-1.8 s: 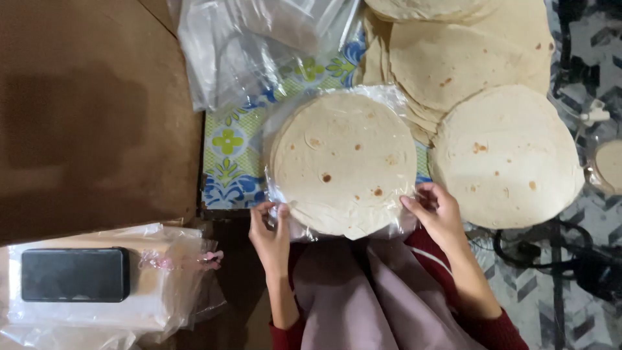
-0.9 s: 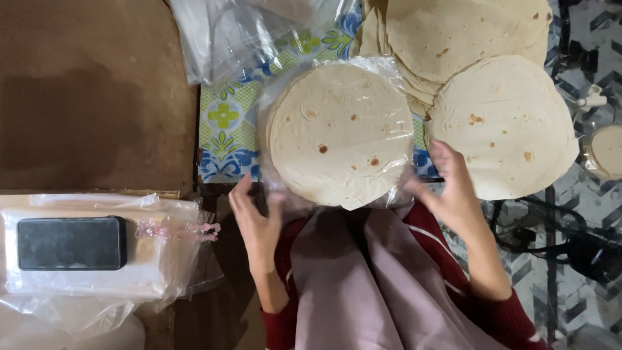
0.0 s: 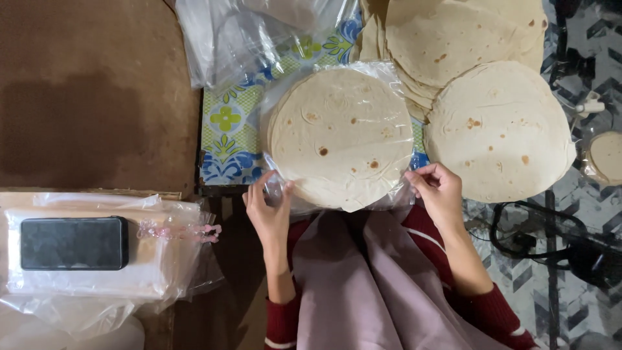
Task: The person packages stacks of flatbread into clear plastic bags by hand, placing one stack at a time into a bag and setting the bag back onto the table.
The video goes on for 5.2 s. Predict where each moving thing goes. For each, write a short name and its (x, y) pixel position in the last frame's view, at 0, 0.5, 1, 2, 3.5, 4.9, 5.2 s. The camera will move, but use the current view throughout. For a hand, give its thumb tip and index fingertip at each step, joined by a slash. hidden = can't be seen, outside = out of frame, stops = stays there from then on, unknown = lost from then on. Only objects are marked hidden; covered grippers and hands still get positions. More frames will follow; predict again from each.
clear plastic sheet: (339, 138) (343, 141) (348, 149) (348, 147) hidden hidden hidden
round flatbread with brown spots: (499, 131) (499, 131) (499, 131) (499, 131) (344, 143) (347, 149) (347, 149)
left hand: (290, 183)/(272, 174) (282, 180)/(269, 171) (290, 136)/(274, 123) (306, 195)/(284, 160) (295, 167)/(264, 154) (311, 171)/(319, 171) (305, 284)/(308, 286)
right hand: (409, 174)/(413, 175) (417, 155)/(417, 158) (417, 146)/(420, 150) (454, 177)/(459, 156) (409, 131)/(417, 104) (364, 165)/(407, 106) (414, 238)/(409, 224)

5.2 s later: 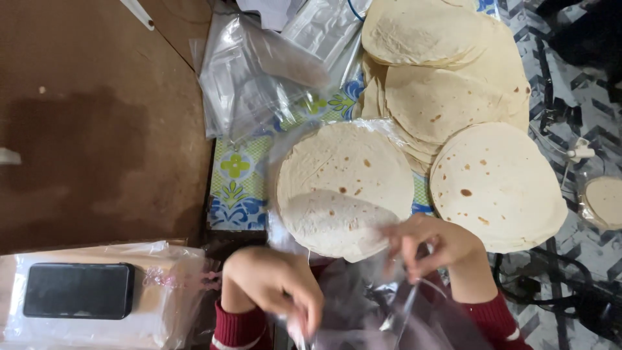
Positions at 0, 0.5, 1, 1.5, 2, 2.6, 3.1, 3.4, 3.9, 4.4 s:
clear plastic sheet: (355, 292) (338, 195) (340, 190) (340, 189) (343, 192) stops
left hand: (303, 320)/(305, 323) (264, 175)/(255, 157) (275, 192)/(253, 176) (270, 192)/(253, 181) (273, 186)/(264, 176) (337, 195)/(319, 165) stops
right hand: (407, 274)/(402, 260) (399, 187)/(413, 172) (404, 186)/(412, 159) (405, 181)/(397, 146) (398, 158)/(398, 138) (429, 195)/(454, 169) (431, 195)/(437, 193) (436, 195)/(440, 193) (456, 204)/(457, 195) (483, 201)/(483, 195)

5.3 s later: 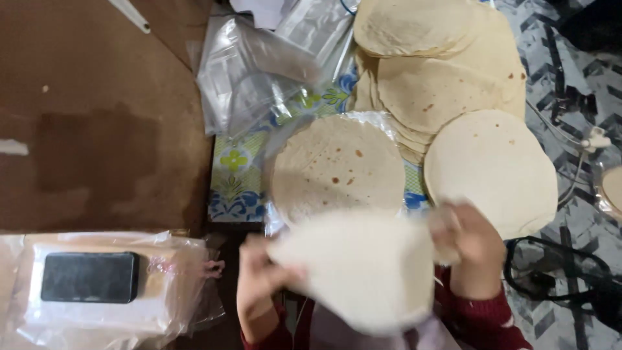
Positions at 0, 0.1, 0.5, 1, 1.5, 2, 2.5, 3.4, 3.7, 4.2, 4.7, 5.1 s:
round flatbread with wrinkled centre: (360, 267) (337, 199) (324, 178) stops
clear plastic sheet: hidden hidden hidden hidden hidden hidden (261, 139) (339, 140) (340, 154) (297, 123) (387, 118) (353, 256)
pile of clear plastic sheets: (253, 76) (253, 76) (253, 76) (253, 76) (249, 80) (249, 79) (239, 81) (238, 81) (245, 78) (245, 78) (236, 77) (251, 91)
left hand: (302, 268)/(299, 256) (266, 194)/(268, 185) (279, 186)/(266, 175) (248, 137)/(227, 115) (248, 132)/(247, 129) (246, 121)/(246, 119) (252, 127)/(246, 126) (277, 108)/(255, 82) (316, 150)/(317, 133) (325, 130)/(327, 117) (257, 53)/(231, 6) (343, 198)/(342, 149)
right hand: (440, 226)/(436, 211) (401, 160)/(389, 153) (373, 157)/(375, 132) (320, 217)/(320, 179) (322, 214)/(323, 176) (321, 212)/(322, 175) (278, 127)/(272, 88) (444, 63)/(443, 68) (410, 73)/(425, 58) (339, 124)/(325, 119) (488, 165)/(476, 151) (385, 245)/(366, 254)

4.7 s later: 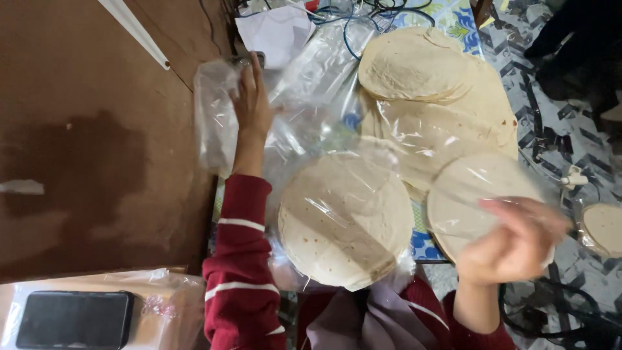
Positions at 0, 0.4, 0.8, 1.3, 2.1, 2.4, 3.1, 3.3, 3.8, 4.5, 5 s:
clear plastic sheet: (408, 165) (377, 301) (392, 292) outside (368, 270) (345, 213) (344, 214) (347, 213) (344, 217) stops
pile of clear plastic sheets: (253, 117) (269, 131) (269, 131) (266, 127) (261, 138) stops
left hand: (273, 94)/(251, 53) (358, 236)/(357, 187) (335, 201)/(332, 179) (278, 131)/(276, 130) (292, 203)/(366, 240) (291, 214)/(282, 184) (283, 213)/(248, 196) (295, 245)/(256, 214) (287, 266)/(253, 234) (283, 189)/(260, 169) (277, 182)/(259, 167)
right hand: (509, 214)/(498, 201) (409, 290)/(390, 299) outside outside (430, 279)/(419, 263) (418, 193)/(406, 155) (409, 209)/(402, 187) (412, 235)/(404, 211) (407, 260)/(400, 228) (403, 190)/(397, 172) (395, 183)/(394, 160)

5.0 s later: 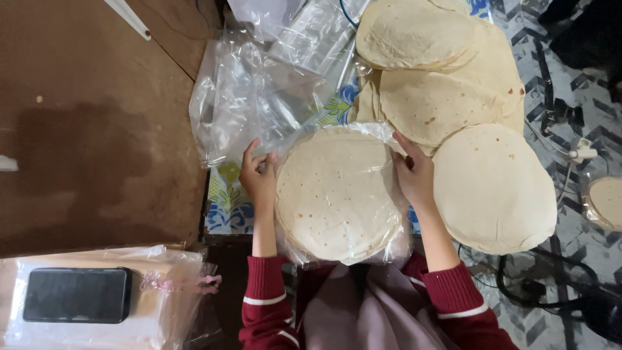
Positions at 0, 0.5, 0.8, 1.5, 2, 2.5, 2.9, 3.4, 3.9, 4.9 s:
clear plastic sheet: (341, 192) (337, 185) (333, 184) (335, 184) (363, 195) (363, 195) (363, 195) (363, 195) (363, 195) (296, 245)
smooth pale round flatbread: (494, 188) (494, 188) (494, 188) (494, 188) (494, 188) (539, 202) (412, 326) (338, 184) (343, 184) (351, 185)
left hand: (275, 155)/(256, 140) (271, 151)/(259, 142) (267, 190)/(253, 177) (279, 228)/(266, 207) (371, 225)/(347, 186) (373, 222)/(344, 180) (369, 274)/(346, 214) (295, 194)/(287, 185) (295, 202)/(288, 204) (293, 144)/(295, 134)
right hand: (397, 157)/(397, 133) (400, 147)/(393, 129) (402, 178)/(406, 153) (402, 215)/(407, 192) (445, 217)/(469, 192) (583, 233)/(573, 209) outside (394, 178)/(400, 163) (406, 187)/(408, 169) (351, 218)/(352, 184)

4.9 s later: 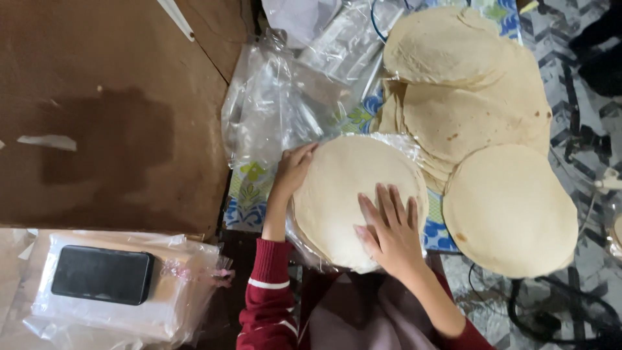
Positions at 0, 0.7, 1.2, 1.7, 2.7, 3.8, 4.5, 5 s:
clear plastic sheet: (303, 251) (304, 248) (302, 239) (298, 240) (409, 138) hidden hidden hidden
clear plastic sheet: hidden hidden hidden hidden (293, 98) (296, 246) (359, 284) (355, 228)
pile of clear plastic sheets: (282, 102) (282, 102) (282, 102) (282, 102) (282, 102) (285, 101) (299, 146) (299, 146)
left hand: (310, 153)/(313, 143) (302, 149)/(295, 142) (295, 231)/(290, 227) (286, 242)/(287, 243) (281, 113)/(277, 109) (242, 311)/(262, 303) (310, 285)/(358, 282) (296, 260)/(298, 251)
right hand: (360, 230)/(364, 196) (359, 227)/(364, 193) (363, 224)/(366, 191) (364, 222)/(364, 191) (371, 224)/(377, 191) (352, 41)/(333, 61) (409, 316)/(358, 258) (395, 195)/(391, 172)

